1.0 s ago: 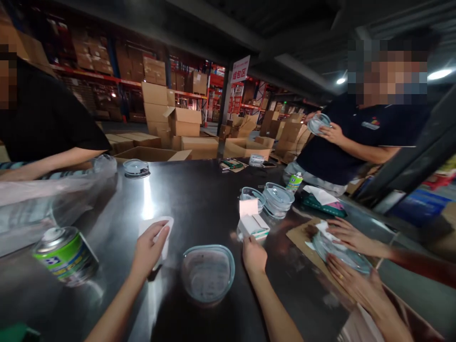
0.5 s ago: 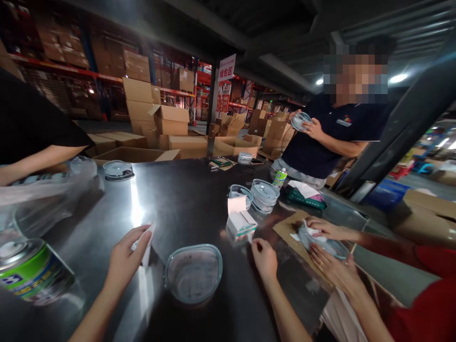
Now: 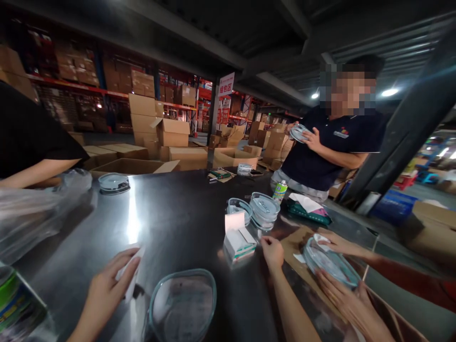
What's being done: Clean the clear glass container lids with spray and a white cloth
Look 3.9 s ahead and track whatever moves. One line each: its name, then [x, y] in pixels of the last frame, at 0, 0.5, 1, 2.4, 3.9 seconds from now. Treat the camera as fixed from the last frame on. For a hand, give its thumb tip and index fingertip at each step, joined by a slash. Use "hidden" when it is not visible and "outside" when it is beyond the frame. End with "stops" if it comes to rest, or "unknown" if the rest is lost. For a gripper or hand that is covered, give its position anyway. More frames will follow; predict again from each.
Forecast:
white cloth: [131, 273] [132, 266] [131, 283] [135, 300] [143, 318]
small white paper scrap: [259, 235] [253, 224] hidden hidden hidden
left hand: [139, 261]/[141, 258] [140, 264]/[142, 260] [117, 254]/[132, 255] [132, 273]/[143, 275] [126, 283]/[139, 286]
right hand: [260, 237]/[262, 236] [255, 221]/[257, 220] [247, 245]/[243, 267] [140, 301]/[141, 313] [149, 287]/[149, 293]

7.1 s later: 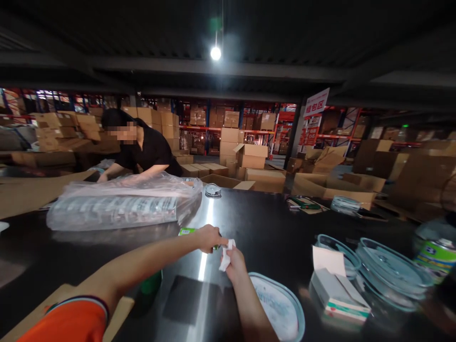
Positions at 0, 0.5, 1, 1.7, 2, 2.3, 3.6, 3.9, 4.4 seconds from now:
white cloth: hidden [239, 255] [326, 325] [287, 321] [288, 323] [291, 320] [278, 327] [280, 332] [295, 325]
green spray can: [194, 235] [204, 238] [199, 232] stops
left hand: [212, 253]/[225, 245] [212, 242]/[215, 211] [205, 233]/[186, 209] outside/[262, 281] outside/[262, 280] outside/[263, 278] outside/[264, 284] stops

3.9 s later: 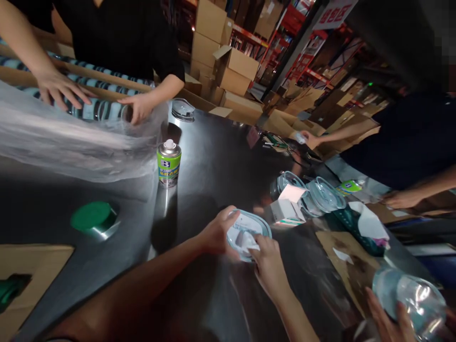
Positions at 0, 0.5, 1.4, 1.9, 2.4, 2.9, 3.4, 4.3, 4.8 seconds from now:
white cloth: [247, 241] [261, 238] [245, 244] [260, 250] [262, 239] [251, 248] [264, 242] [250, 248] [264, 241]

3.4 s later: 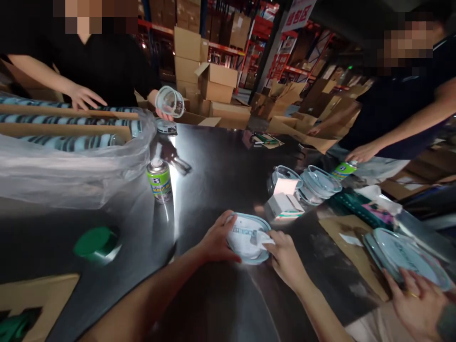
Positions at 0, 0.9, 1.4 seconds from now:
white cloth: [263, 239] [251, 248] [263, 238]
right hand: [271, 252]/[254, 248] [262, 252]/[248, 254] [270, 253]/[255, 250]

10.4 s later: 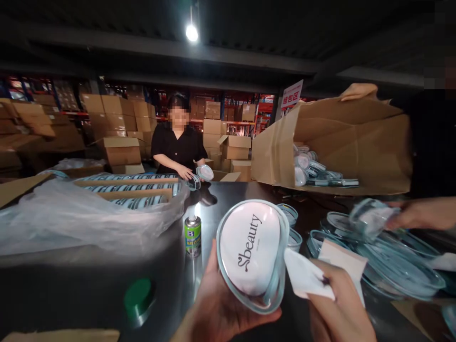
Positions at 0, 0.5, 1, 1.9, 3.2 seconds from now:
white cloth: [306, 276] [276, 289] [279, 291] [266, 272] [315, 239]
clear glass container with printed lid: [252, 255] [255, 254] [258, 256] [264, 260] [273, 264]
left hand: [226, 241]/[257, 243] [219, 240]/[271, 256] unknown
right hand: [311, 293]/[288, 281] [295, 297]/[271, 286] [294, 301]/[272, 292] [266, 276]/[259, 283] [309, 239]/[307, 234]

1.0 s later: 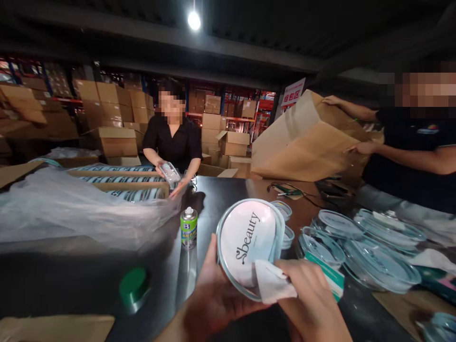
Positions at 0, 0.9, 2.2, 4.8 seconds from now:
white cloth: [273, 282] [261, 265] [309, 235] hidden
clear glass container with printed lid: [254, 249] [259, 254] [267, 257] hidden
right hand: [286, 292]/[266, 283] [261, 269]/[253, 275] [303, 235]/[301, 230] unknown

